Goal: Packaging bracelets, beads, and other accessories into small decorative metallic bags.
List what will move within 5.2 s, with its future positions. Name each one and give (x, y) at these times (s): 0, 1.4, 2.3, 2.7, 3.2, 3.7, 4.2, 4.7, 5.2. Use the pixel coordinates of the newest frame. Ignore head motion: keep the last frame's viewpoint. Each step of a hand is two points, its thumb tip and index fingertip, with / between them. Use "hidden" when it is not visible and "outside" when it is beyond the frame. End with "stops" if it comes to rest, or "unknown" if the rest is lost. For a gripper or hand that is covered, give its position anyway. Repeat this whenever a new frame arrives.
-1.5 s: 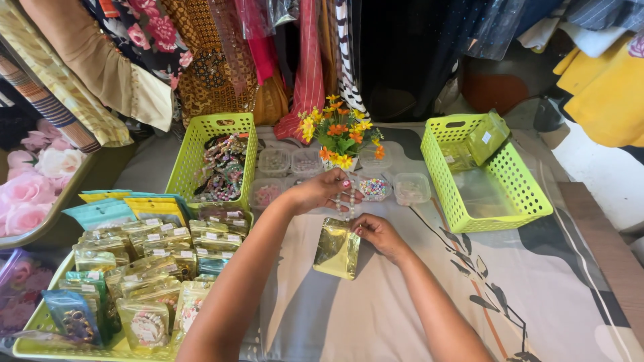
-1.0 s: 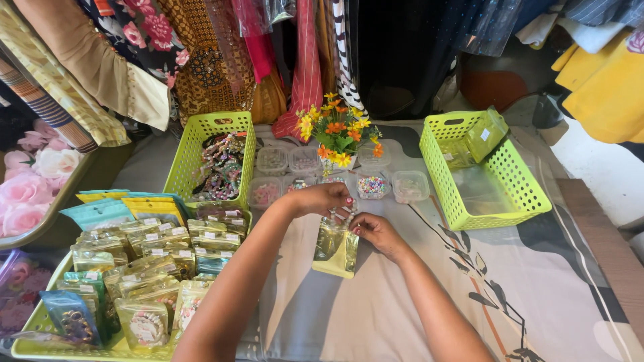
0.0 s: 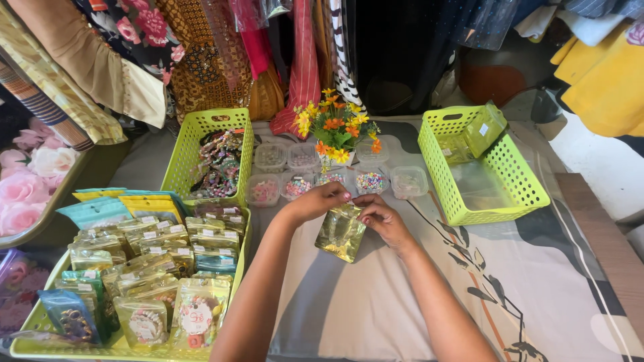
gold metallic zip pouch: (341, 233) (306, 211) (308, 211) (304, 207) (306, 207) (313, 202) (310, 202) (320, 207) (362, 223)
pale beaded bracelet: (341, 230) (310, 212) (311, 213) (307, 208) (308, 207) (313, 203) (309, 202) (318, 207) (363, 224)
left hand: (348, 204)/(346, 205) (265, 208)/(292, 187) (271, 205)/(304, 187) (288, 204)/(298, 181) (296, 206)/(303, 181) (319, 207)/(326, 199) (326, 209)/(328, 202) (335, 212)/(338, 201) (333, 211)/(348, 207)
right hand: (361, 220)/(359, 220) (319, 244)/(324, 227) (320, 252)/(313, 221) (324, 245)/(322, 215) (321, 249)/(326, 214) (326, 243)/(333, 220) (326, 239)/(331, 218) (344, 219)/(346, 218) (372, 200)/(373, 190)

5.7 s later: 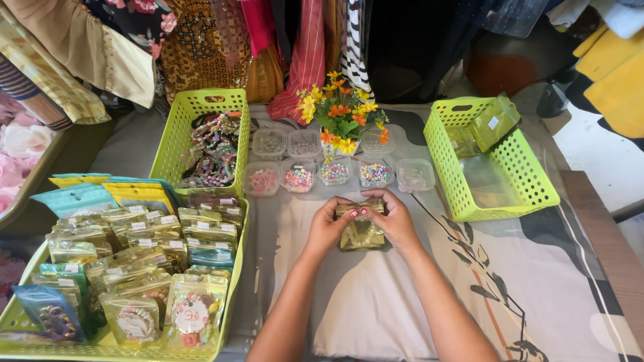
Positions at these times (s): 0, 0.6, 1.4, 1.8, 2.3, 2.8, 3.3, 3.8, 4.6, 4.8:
gold metallic zip pouch: (361, 225) (358, 224) (362, 228) (356, 234) (196, 317) (100, 345) (100, 356) (97, 338) stops
left hand: (355, 212)/(353, 208) (353, 209)/(349, 199) (354, 211)/(350, 203) (352, 214)/(350, 209) (203, 286)/(202, 273) (93, 314)/(99, 304) (122, 331)/(118, 309) (167, 288)/(150, 261) (352, 222)/(348, 206) (359, 204)/(357, 198)
right hand: (362, 209)/(364, 195) (365, 208)/(367, 196) (370, 207)/(373, 199) (378, 203)/(378, 201) (375, 203)/(360, 207) (374, 201)/(360, 206) (370, 205)/(358, 209) (366, 208)/(355, 214) (369, 203)/(359, 205) (388, 195)/(378, 193)

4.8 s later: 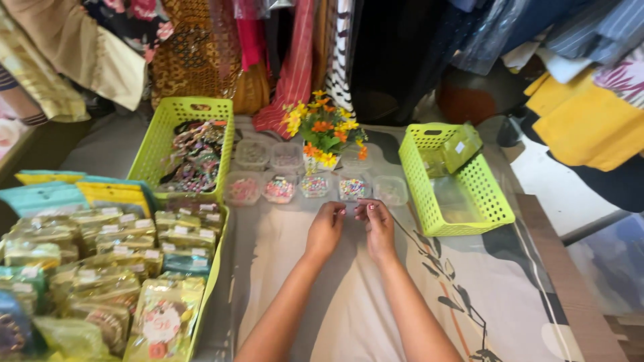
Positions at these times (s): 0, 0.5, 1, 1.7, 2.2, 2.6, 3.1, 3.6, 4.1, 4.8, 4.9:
gold metallic pouch with white sticker: (461, 148) (461, 148) (457, 145) (374, 171) (327, 238) (332, 240) (334, 250) (334, 251) (334, 249) (324, 256) (324, 257)
left hand: (343, 212)/(341, 206) (349, 229)/(347, 223) (349, 230)/(349, 223) (343, 214)/(345, 211) (303, 200)/(351, 213) (320, 213)/(353, 224) (320, 217)/(356, 236) (331, 214)/(358, 242) (322, 207)/(356, 227) (225, 107)/(212, 105) (197, 125)/(189, 116)
right hand: (371, 205)/(361, 203) (427, 159)/(433, 150) (476, 148)/(481, 145) (413, 169)/(415, 168) (351, 217)/(355, 218) (347, 229)/(344, 217) (344, 236)/(339, 228) (354, 238)/(350, 242) (354, 222)/(348, 226) (346, 232)/(342, 233) (348, 233)/(343, 234)

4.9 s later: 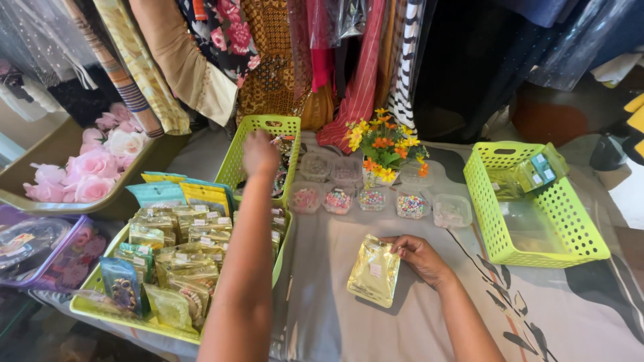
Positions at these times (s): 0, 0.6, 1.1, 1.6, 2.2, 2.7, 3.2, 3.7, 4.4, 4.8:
gold metallic pouch with white sticker: (373, 271) (375, 273) (371, 274) (367, 276) (367, 278) (370, 270) (375, 253) (384, 241) (358, 224) (349, 224)
dark beaded bracelet: hidden (251, 178) (312, 169) (377, 244) (374, 255) (373, 257) (381, 247) (388, 241) (360, 227) (352, 228)
left hand: (270, 143)/(264, 135) (253, 168)/(248, 164) (307, 157)/(311, 163) (384, 238)/(379, 235) (387, 247)/(382, 244) (384, 246)/(385, 243) (397, 227)/(398, 224) (366, 209)/(388, 226) (330, 217)/(358, 201) (316, 217)/(353, 203)
right hand: (400, 251)/(395, 252) (399, 254)/(396, 255) (396, 257)/(393, 257) (389, 262)/(387, 259) (389, 263)/(387, 260) (395, 259)/(392, 255) (403, 248)/(399, 245) (414, 237)/(410, 235) (367, 253)/(374, 245) (358, 263)/(366, 246)

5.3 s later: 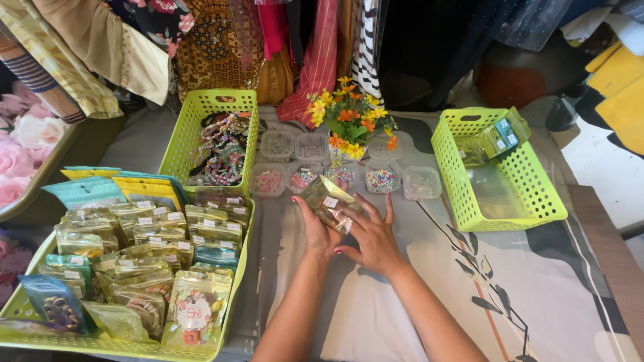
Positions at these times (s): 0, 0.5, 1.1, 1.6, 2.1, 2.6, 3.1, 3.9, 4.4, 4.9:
gold metallic pouch with white sticker: (329, 203) (337, 202) (332, 203) (339, 197) (348, 196) (347, 199) (367, 207) (360, 232) (361, 231) (363, 222)
dark beaded bracelet: (332, 206) (339, 204) (333, 205) (341, 199) (345, 196) (344, 201) (365, 210) (359, 235) (360, 235) (362, 227)
left hand: (292, 199)/(328, 179) (305, 196)/(345, 182) (297, 197)/(334, 178) (324, 194)/(341, 188) (353, 202)/(352, 189) (350, 204)/(353, 190) (349, 206)/(361, 201) (363, 214)/(360, 213) (357, 208)/(356, 209) (350, 202)/(352, 202)
right hand: (333, 249)/(337, 213) (336, 244)/(340, 209) (338, 244)/(341, 221) (351, 229)/(356, 211) (363, 224)/(360, 204) (369, 213)/(370, 209) (389, 206)/(401, 178) (373, 215)/(377, 197) (373, 212)/(377, 197) (389, 204)/(386, 193)

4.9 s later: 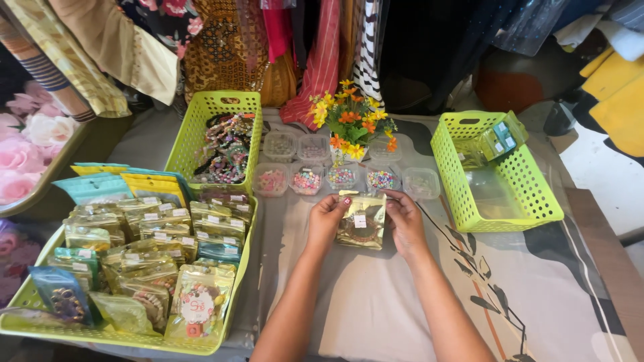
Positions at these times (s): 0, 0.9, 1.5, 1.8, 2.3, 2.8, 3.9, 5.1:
gold metallic pouch with white sticker: (361, 221) (174, 224) (206, 249) (209, 251) (203, 254) stops
dark beaded bracelet: (360, 225) (179, 227) hidden hidden hidden hidden hidden hidden
gold metallic pouch with small label: hidden hidden hidden hidden hidden (469, 150) (463, 140) (356, 237)
left hand: (349, 201)/(351, 201) (147, 203)/(147, 201) (192, 234)/(190, 229) (192, 244)/(192, 231) (360, 179)/(353, 167) (355, 201)/(360, 201) (364, 206)/(366, 206) (343, 194)/(379, 213)
right hand: (386, 203)/(384, 192) (385, 198)/(369, 200) (384, 199)/(366, 203) (384, 201)/(366, 204) (395, 199)/(377, 201) (433, 179)/(424, 173) (469, 145)/(475, 144) (364, 217)/(360, 204)

